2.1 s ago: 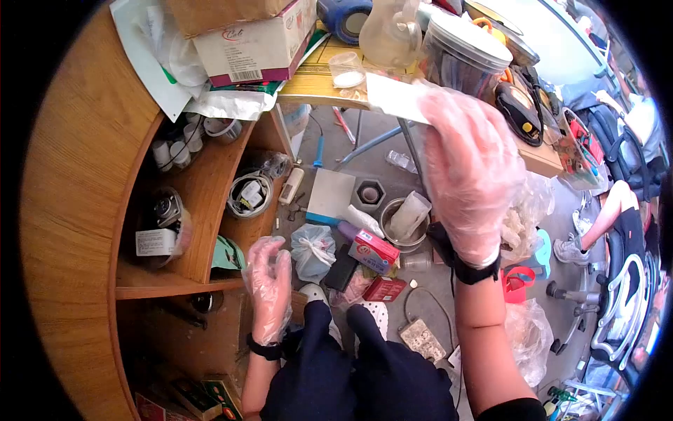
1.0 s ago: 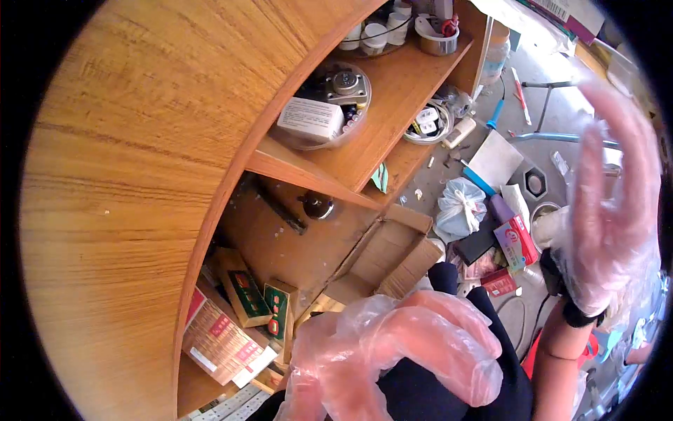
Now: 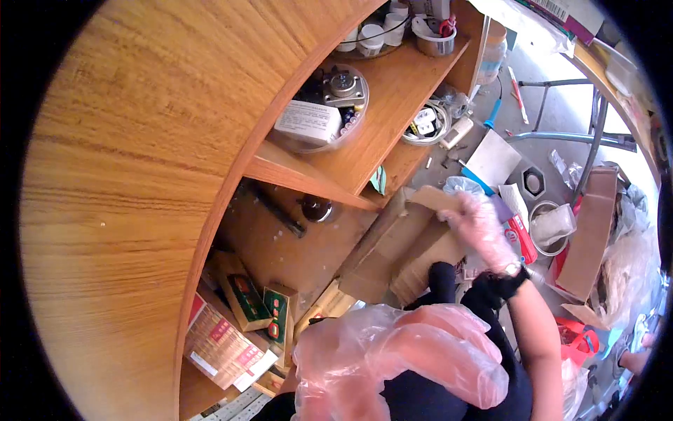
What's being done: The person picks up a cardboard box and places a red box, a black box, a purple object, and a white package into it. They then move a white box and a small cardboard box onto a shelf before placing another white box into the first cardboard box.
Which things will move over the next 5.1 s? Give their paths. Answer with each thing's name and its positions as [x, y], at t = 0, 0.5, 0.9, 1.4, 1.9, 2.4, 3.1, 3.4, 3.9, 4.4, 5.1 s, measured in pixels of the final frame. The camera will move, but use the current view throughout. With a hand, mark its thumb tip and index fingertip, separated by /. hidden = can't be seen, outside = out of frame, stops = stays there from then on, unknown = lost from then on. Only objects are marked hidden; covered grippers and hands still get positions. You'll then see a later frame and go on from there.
open brown cardboard box: [405, 247] [511, 223] [533, 216] [530, 212] [488, 233] [478, 236] [481, 243] [478, 240] [476, 240] [476, 229] [474, 213]
left hand: outside [431, 199]/[421, 176] [472, 190]/[472, 173] [460, 156]/[464, 146] [444, 203]/[432, 182] [440, 217]/[433, 181] [443, 197]/[443, 192] [447, 208]/[445, 194] [434, 195]/[436, 190] [416, 183]/[414, 184] [452, 232]/[472, 210]
right hand: [445, 213]/[453, 202] [567, 247]/[571, 231] [569, 248]/[575, 228] [573, 239]/[579, 218] [528, 242]/[540, 218] [509, 228]/[531, 200] [511, 217]/[510, 194] [505, 227]/[507, 195] [506, 199]/[502, 186] [505, 198]/[505, 194] [505, 194]/[502, 184]

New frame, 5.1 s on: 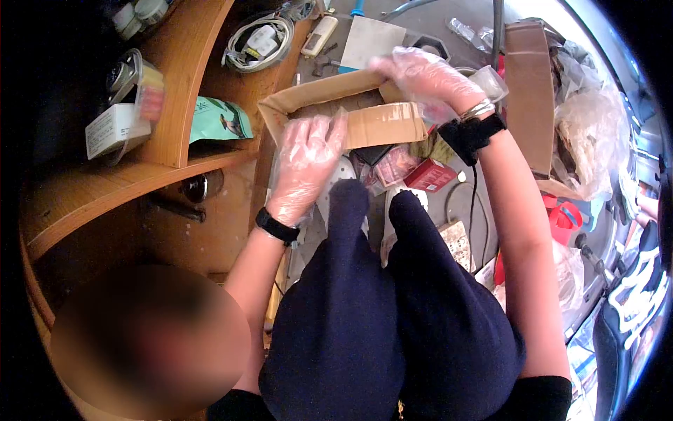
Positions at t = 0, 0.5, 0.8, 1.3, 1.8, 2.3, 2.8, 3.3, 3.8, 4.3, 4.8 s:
open brown cardboard box: [342, 111] [343, 114] [343, 116] [340, 114] [345, 121] [344, 119] [357, 129] [352, 120] [339, 110] [348, 116] [348, 116]
left hand: [329, 144]/[340, 108] [329, 146]/[337, 114] [331, 155]/[335, 135] [326, 152]/[318, 152] [318, 161]/[323, 153] [314, 160]/[316, 152] [323, 160]/[322, 139] [334, 152]/[344, 138] [352, 149]/[339, 118] [415, 146]/[413, 132] [435, 182]/[441, 167]
right hand: [385, 73]/[379, 64] [435, 130]/[429, 87] [406, 138]/[391, 119] [394, 141]/[398, 136] [292, 113]/[292, 104] [291, 95]/[298, 90] [319, 15]/outside [410, 106]/[406, 69] [377, 82]/[390, 38] [387, 76]/[367, 47] [403, 35]/[381, 29]

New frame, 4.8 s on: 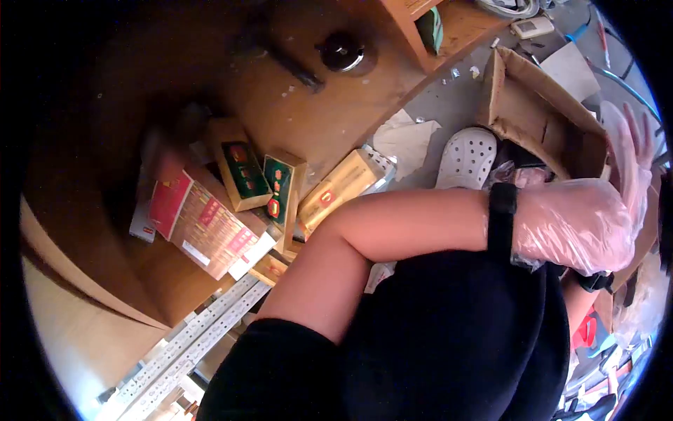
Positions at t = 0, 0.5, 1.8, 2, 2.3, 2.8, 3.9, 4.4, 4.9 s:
open brown cardboard box: [545, 114] [545, 114] [545, 114] [532, 119] [532, 117] [536, 120] [528, 96] [522, 89] [520, 94]
red and blue printed box: [618, 171] [618, 171] [618, 171] hidden hidden hidden [581, 148] [640, 213] [604, 171]
left hand: [608, 250]/[614, 242] [613, 239]/[617, 228] [570, 90]/[542, 18] [502, 105]/[487, 61] [489, 111]/[494, 68] [517, 116]/[492, 46] [526, 133]/[536, 114] [516, 127]/[529, 110] [514, 129]/[521, 107]

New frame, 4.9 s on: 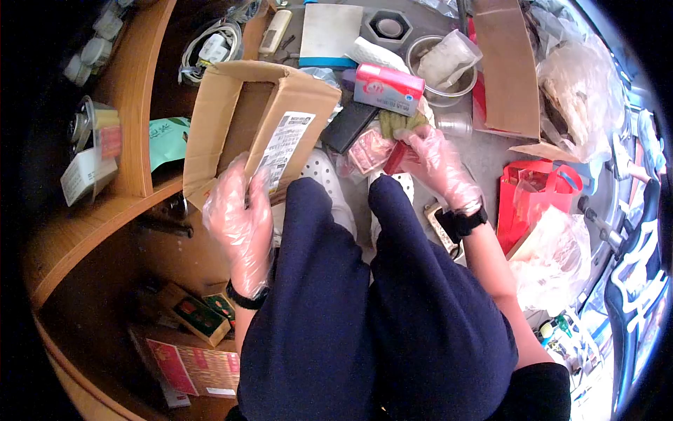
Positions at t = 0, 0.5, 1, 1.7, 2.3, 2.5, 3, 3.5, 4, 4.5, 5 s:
open brown cardboard box: [258, 128] [312, 110] [294, 115] [294, 134] [287, 139] [284, 140] [300, 135] stops
dark red flat box: [400, 158] [488, 56] [299, 126] [273, 148] [244, 169] [241, 166] [245, 166] [245, 165] [240, 167] [226, 168] hidden
red and blue printed box: [388, 89] [388, 89] [388, 89] [388, 89] [388, 89] [388, 89] [388, 89] [357, 77] [327, 62] [241, 160] [237, 169]
left hand: [257, 171]/[244, 154] [312, 158]/[316, 143] [323, 157]/[310, 137] [269, 163]/[252, 176] [259, 164]/[248, 173] [253, 164]/[216, 158] [257, 164]/[210, 145] [256, 165]/[213, 142] [257, 165]/[211, 140] [258, 162]/[214, 138] [270, 152]/[214, 151]
right hand: [404, 158]/[405, 138] [522, 101]/[528, 91] [356, 120]/[340, 102] [336, 137]/[322, 93] [311, 152]/[295, 96] [310, 150]/[300, 96] [387, 96]/[406, 96] [391, 88]/[411, 77] [403, 56]/[420, 40] [268, 167]/[285, 141] [282, 164]/[282, 157]

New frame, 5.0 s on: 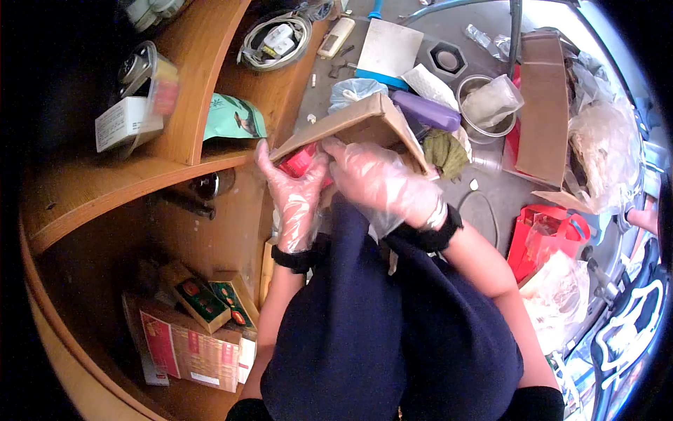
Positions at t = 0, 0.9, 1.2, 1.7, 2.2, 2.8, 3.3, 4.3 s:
open brown cardboard box: [355, 142] [279, 196] [292, 191] [351, 146] [358, 130] [367, 127] [369, 127] [323, 129]
red and blue printed box: [303, 162] [265, 223] [278, 222] [307, 154] [327, 134] [326, 131] hidden hidden
black box: hidden [397, 142] [389, 147] [452, 139] [395, 126] [347, 130] [344, 128] hidden
left hand: [321, 153]/[264, 139] [254, 224]/[238, 222] [261, 218]/[246, 217] [305, 146]/[260, 128] [336, 131]/[280, 103] [363, 130]/[282, 94] [356, 138]/[303, 83] [271, 165]/[250, 141]
right hand: [338, 168]/[337, 161] [440, 128]/[446, 111] [416, 142]/[402, 119] [458, 144]/[464, 123] [402, 140]/[429, 133] [364, 159]/[366, 143] [381, 155]/[357, 120] [463, 158]/[465, 141]

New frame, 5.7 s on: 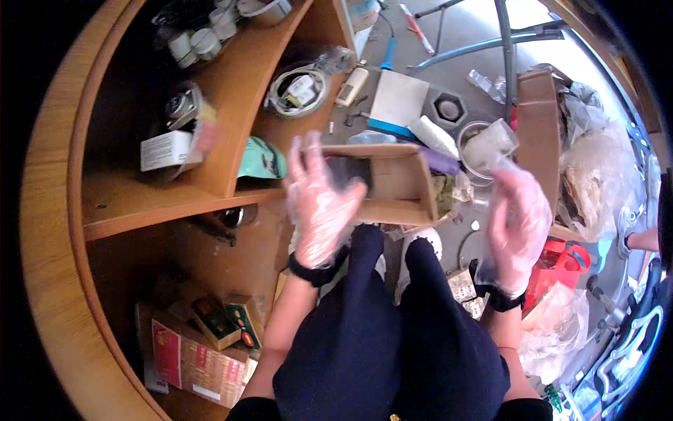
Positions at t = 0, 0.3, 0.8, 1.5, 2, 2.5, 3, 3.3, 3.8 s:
open brown cardboard box: [373, 185] [367, 199] [381, 165] [377, 170] [384, 168] [386, 179] [384, 179] [385, 179] [370, 181]
black box: [349, 174] [344, 198] [356, 161] [366, 176] hidden hidden hidden hidden hidden
purple oblong case: [440, 162] [421, 155] [452, 137] [393, 174] [389, 180] [385, 183] [384, 184] [386, 185] [393, 184]
white soft package: [433, 136] [433, 136] [433, 136] [433, 136] [433, 136] [433, 136] [431, 129] [491, 133] [445, 139]
left hand: [348, 180]/[309, 132] [336, 197]/[297, 162] [359, 164]/[315, 123] [383, 189]/[336, 129] [391, 204]/[381, 151] [389, 198]/[386, 163] stops
right hand: [502, 184]/[498, 164] [441, 155]/[437, 147] [452, 150]/[465, 139] [387, 193]/[403, 167] [381, 196]/[388, 163] [463, 142]/[471, 134] [436, 146]/[447, 143] [487, 149]/[482, 141] [427, 164]/[425, 155]

